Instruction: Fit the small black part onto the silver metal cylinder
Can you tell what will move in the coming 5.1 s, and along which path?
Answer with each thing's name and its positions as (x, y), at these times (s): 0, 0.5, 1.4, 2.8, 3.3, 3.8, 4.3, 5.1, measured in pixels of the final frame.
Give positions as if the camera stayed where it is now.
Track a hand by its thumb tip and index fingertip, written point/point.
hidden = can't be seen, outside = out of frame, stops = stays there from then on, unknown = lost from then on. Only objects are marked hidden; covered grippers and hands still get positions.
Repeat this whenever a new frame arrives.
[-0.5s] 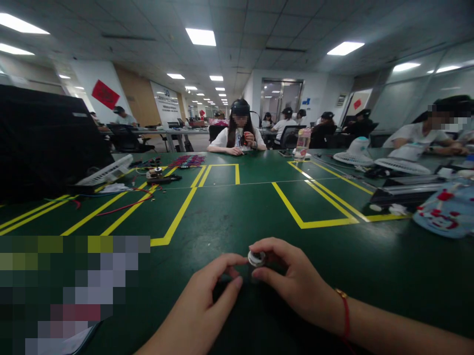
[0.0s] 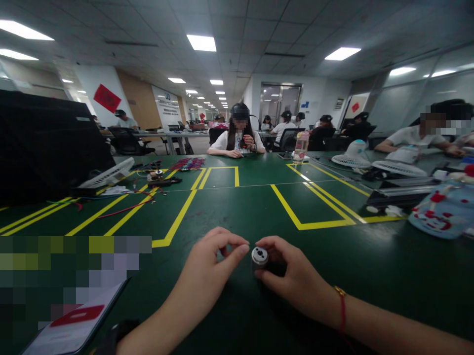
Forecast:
silver metal cylinder: (259, 260) (290, 253) (407, 236) (407, 236) (407, 236) (407, 236) (404, 235) (259, 284)
small black part: (250, 247) (252, 274) (252, 274) (413, 221) (415, 223) (414, 223) hidden hidden
left hand: (248, 249)/(253, 252) (243, 271)/(250, 260) (201, 277)/(207, 271) (200, 285)/(206, 280) (201, 283)/(207, 279) (200, 283)/(206, 281) (200, 284)/(207, 282) (238, 305)/(258, 271)
right hand: (260, 275)/(256, 248) (290, 263)/(291, 239) (313, 266)/(305, 245) (416, 222)/(418, 225) (420, 223)/(421, 226) (418, 225)/(426, 225) (408, 234)/(418, 224) (262, 261)/(249, 273)

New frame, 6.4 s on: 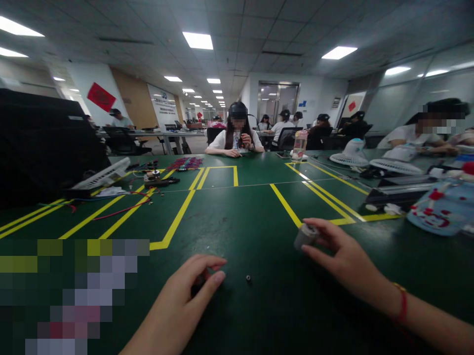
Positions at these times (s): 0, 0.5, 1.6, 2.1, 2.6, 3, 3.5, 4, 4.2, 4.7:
silver metal cylinder: (305, 238) hidden (406, 235) (406, 235) (403, 233) (263, 273) (261, 260) (258, 269) (263, 269) (342, 233)
small black part: (248, 279) (248, 279) hidden hidden hidden hidden (265, 255) (260, 250) (257, 259) (252, 280)
left hand: (222, 272)/(228, 266) (197, 277)/(204, 272) (199, 285)/(205, 278) (198, 287)/(206, 281) (202, 290)/(211, 286) (240, 306)/(248, 259) (235, 317)/(254, 256) (255, 249)/(261, 255) (248, 263)/(251, 266) (224, 281)/(228, 279)

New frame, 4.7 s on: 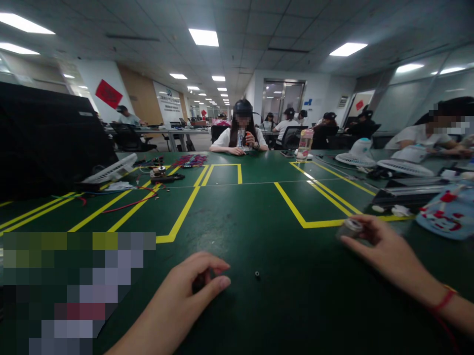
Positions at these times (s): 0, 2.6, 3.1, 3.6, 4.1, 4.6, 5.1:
silver metal cylinder: (349, 232) (412, 234) (412, 234) (408, 233) (272, 280) (266, 258) (270, 256)
small black part: (257, 275) hidden hidden hidden hidden (262, 246) hidden
left hand: (230, 274)/(233, 273) (208, 277)/(213, 292) (208, 275)/(213, 292) (209, 278)/(213, 294) (251, 316)/(266, 270) (255, 258)/(263, 247) (252, 249)/(255, 254)

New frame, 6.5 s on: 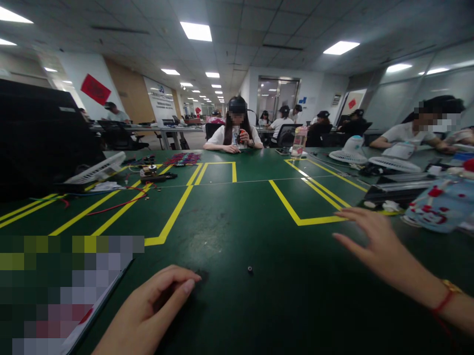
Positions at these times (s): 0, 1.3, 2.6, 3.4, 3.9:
silver metal cylinder: (404, 230) (404, 230) (259, 299) (258, 260) (295, 241)
small black part: (250, 269) (410, 216) hidden hidden (251, 271)
left hand: (195, 281)/(200, 281) (195, 285)/(201, 288) (245, 307)/(263, 276) (247, 245)/(251, 247) (227, 264)/(232, 254)
right hand: (339, 238)/(338, 215) (408, 221)/(416, 217) (260, 267)/(250, 287) (258, 276)/(259, 237) (293, 248)/(293, 224)

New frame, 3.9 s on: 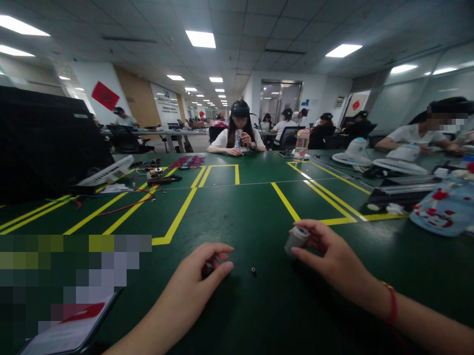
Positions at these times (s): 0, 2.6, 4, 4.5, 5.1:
silver metal cylinder: (296, 242) (402, 231) (256, 265) (264, 263) (403, 231)
left hand: (230, 263)/(235, 253) (202, 275)/(208, 269) (242, 276)/(252, 255) (252, 272)/(254, 272) (201, 273)/(207, 275)
right hand: (295, 249)/(294, 225) (408, 221)/(420, 219) (259, 283)/(254, 245) (266, 280)/(258, 252) (391, 229)/(402, 223)

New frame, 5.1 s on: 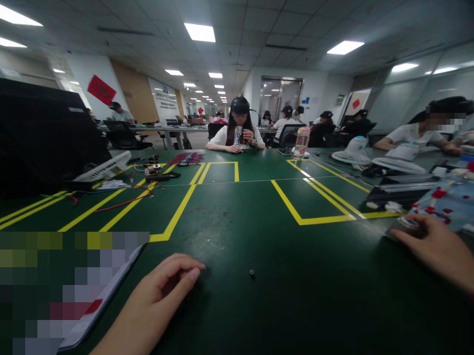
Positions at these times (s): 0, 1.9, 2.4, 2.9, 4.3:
silver metal cylinder: (401, 230) (391, 231) (331, 233) (261, 259) (405, 228)
left hand: (200, 270)/(206, 272) (196, 271)/(201, 273) (199, 271)/(203, 274) (225, 263)/(232, 257) (201, 265)/(205, 268)

